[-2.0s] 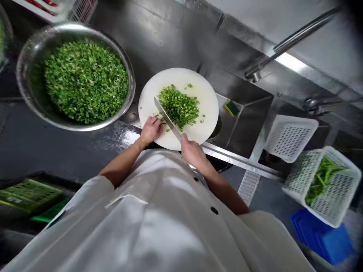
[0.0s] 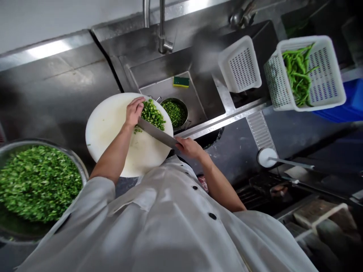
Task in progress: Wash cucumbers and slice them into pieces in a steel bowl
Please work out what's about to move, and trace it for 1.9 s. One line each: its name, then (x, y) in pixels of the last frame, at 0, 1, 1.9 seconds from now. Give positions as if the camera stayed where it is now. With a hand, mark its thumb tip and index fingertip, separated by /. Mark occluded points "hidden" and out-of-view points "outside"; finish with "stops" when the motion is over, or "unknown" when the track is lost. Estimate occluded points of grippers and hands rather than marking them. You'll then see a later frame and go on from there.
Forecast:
cleaver with dark handle: (159, 134) (133, 141) (172, 125)
pile of chopped green peppers: (151, 116) (160, 118) (170, 114)
left hand: (143, 102)/(147, 102) (83, 107)/(95, 111) (168, 101)/(169, 105)
right hand: (178, 143)/(177, 142) (147, 153)/(145, 149) (193, 127)/(192, 128)

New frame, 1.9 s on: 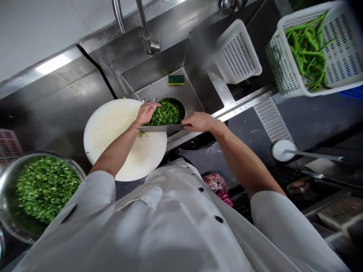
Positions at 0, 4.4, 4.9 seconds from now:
cleaver with dark handle: (163, 128) hidden (131, 141)
small steel colander with handles: (171, 112) outside outside
pile of chopped green peppers: (162, 116) outside outside
left hand: (156, 103)/(160, 107) (128, 243)/(131, 236) (120, 238)/(124, 234)
right hand: (185, 127)/(185, 128) outside outside/(26, 261)

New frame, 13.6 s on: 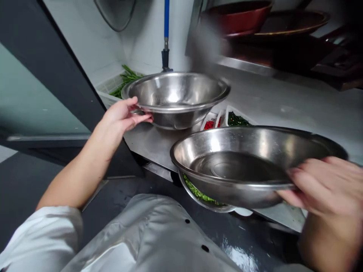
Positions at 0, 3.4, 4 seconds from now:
large empty steel bowl: (255, 165) outside outside
left hand: (137, 101)/(137, 102) outside outside
right hand: (261, 189)/(278, 179) outside outside

